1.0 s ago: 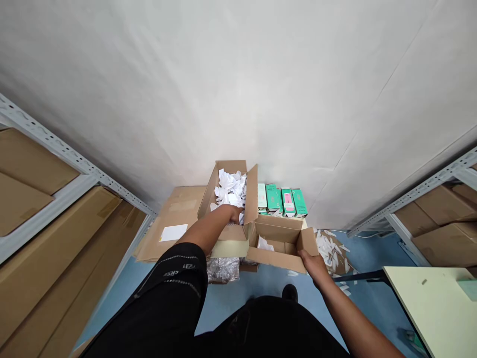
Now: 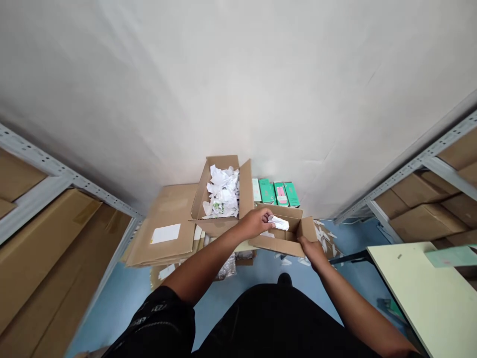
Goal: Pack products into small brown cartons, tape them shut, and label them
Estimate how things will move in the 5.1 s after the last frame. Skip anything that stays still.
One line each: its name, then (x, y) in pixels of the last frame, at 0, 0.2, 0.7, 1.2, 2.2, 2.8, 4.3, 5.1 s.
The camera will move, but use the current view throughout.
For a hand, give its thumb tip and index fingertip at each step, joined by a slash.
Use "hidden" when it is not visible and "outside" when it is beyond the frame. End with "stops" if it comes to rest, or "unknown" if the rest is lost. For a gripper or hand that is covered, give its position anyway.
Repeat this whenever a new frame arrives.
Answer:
small brown carton: (280, 231) (291, 236) (341, 241) (429, 275) (476, 300) outside (473, 299) (463, 301)
green and pink product box: (451, 258) (451, 258) (451, 258) (451, 258) (451, 258) (448, 244) (443, 296) (441, 296)
wad of white paper scraps: (278, 223) (277, 230) (323, 234) (405, 261) (453, 280) (458, 280) hidden hidden
left hand: (274, 226)/(272, 218) (280, 230)/(282, 216) (321, 229)/(316, 230) (409, 252)/(398, 255) (462, 239)/(456, 238) (472, 247)/outside (451, 273)/(450, 273) (436, 268)/(427, 260)
right hand: (298, 238)/(300, 235) (308, 244)/(311, 241) (368, 260)/(366, 255) (468, 310)/(453, 302) outside outside outside outside

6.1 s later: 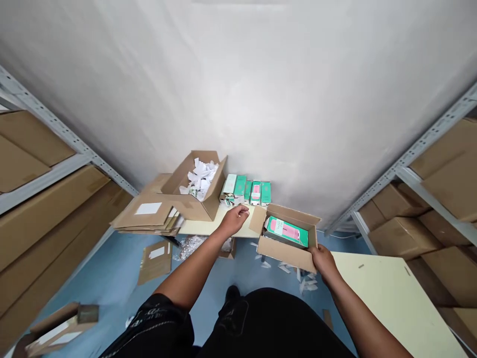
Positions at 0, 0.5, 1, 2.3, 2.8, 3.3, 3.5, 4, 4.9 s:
small brown carton: (287, 238) (244, 225) (241, 221) (236, 214) (253, 226) (328, 271) (372, 299) (421, 337) (433, 329)
green and pink product box: (286, 232) (248, 221) (243, 218) (241, 214) (257, 224) (327, 266) (364, 294) (411, 332) (422, 330)
handful of white paper strips: hidden hidden (202, 188) (226, 205) (252, 216) (319, 257) (355, 285) (400, 319) (412, 319)
left hand: (248, 212)/(249, 212) (201, 185)/(200, 174) (202, 196)/(202, 191) (214, 208)/(219, 207) (234, 206)/(239, 204) (305, 240)/(306, 241) (340, 261)/(338, 260) (390, 286)/(385, 282) (386, 298)/(402, 296)
right hand: (310, 248)/(306, 250) (264, 229)/(263, 231) (259, 222)/(259, 223) (261, 229)/(260, 231) (275, 242)/(274, 242) (362, 302)/(361, 307) (421, 350)/(415, 356) outside outside

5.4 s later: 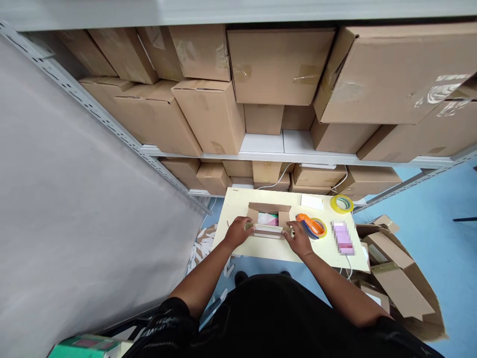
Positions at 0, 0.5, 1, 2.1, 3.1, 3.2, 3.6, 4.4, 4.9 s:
orange and blue tape dispenser: (311, 226) (311, 226) (309, 226) (268, 216) (267, 218) (269, 219) (273, 221) (270, 219) (281, 220)
left hand: (253, 228)/(252, 222) (252, 220)/(255, 205) (253, 229)/(257, 220) (248, 210)/(253, 213) (249, 214)/(249, 215) (247, 215)/(247, 216) (237, 218)/(240, 219) (257, 236)/(257, 211) (258, 234)/(257, 211)
right hand: (284, 231)/(286, 224) (283, 228)/(291, 217) (303, 231)/(305, 225) (266, 215)/(272, 218) (266, 218)/(277, 220) (265, 218)/(277, 220) (270, 218)/(281, 222) (267, 219)/(277, 223) (276, 219)/(286, 222)

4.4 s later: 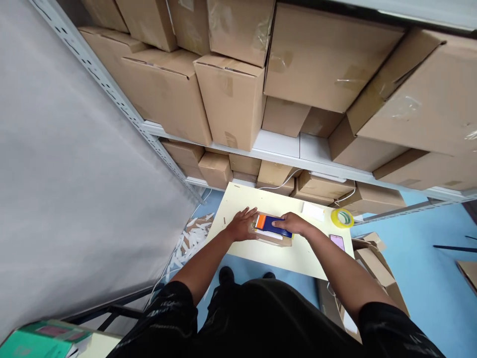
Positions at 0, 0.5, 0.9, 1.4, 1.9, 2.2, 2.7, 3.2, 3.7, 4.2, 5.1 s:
small brown carton: (271, 232) (270, 230) (271, 228) (271, 227) (271, 227) (271, 227) (270, 226) (266, 224) (268, 221) (272, 223) (272, 223)
orange and blue tape dispenser: (273, 225) (286, 228) (320, 237) (315, 237) (310, 245) (306, 237) (308, 235) (308, 235) (305, 234) (312, 230) hidden
left hand: (255, 239)/(258, 213) (256, 237)/(258, 213) (255, 237)/(258, 213) (254, 236)/(257, 212) (253, 236)/(257, 212) (253, 237)/(257, 212) (251, 229)/(246, 214) (250, 224)/(249, 223) (253, 218)/(252, 211) (307, 215)/(305, 215) (290, 225)/(291, 223)
right hand: (270, 225)/(279, 229) (280, 226)/(289, 230) (316, 235)/(323, 239) (308, 236)/(316, 239) (305, 233)/(310, 245) (300, 240)/(304, 242) (294, 251)/(296, 236) (287, 225)/(285, 228) (298, 239)/(303, 238) (309, 239)/(310, 239) unknown

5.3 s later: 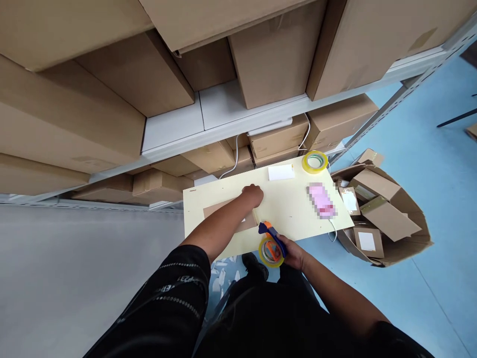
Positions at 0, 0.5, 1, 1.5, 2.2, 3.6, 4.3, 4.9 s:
orange and blue tape dispenser: hidden (268, 246) (266, 234) (256, 206) (263, 249) hidden (276, 207) (296, 238)
left hand: (258, 208)/(260, 200) (249, 199)/(252, 191) (210, 242)/(219, 221) (240, 244)/(238, 216) (241, 243)/(237, 215) (236, 235)/(228, 208) (236, 238)/(232, 209) (238, 235)/(231, 207)

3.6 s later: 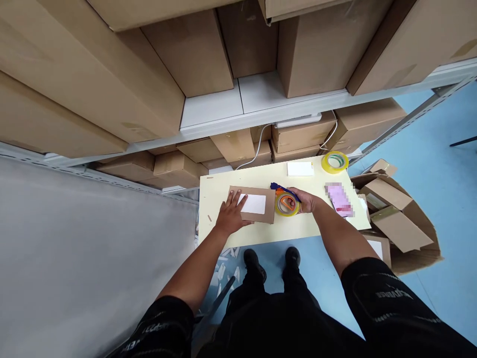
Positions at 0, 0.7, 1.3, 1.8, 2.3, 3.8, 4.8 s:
small brown carton: (252, 204) (256, 206) (257, 203) (264, 201) (259, 202) (257, 202) (270, 192)
orange and blue tape dispenser: hidden (294, 200) (314, 232) (285, 233) (283, 199) (293, 204) (290, 228)
left hand: (252, 223)/(247, 195) (251, 226)/(251, 197) (254, 223)/(250, 195) (268, 219)/(252, 199) (261, 231)/(264, 203) (258, 221)/(264, 200) (279, 200)/(262, 183)

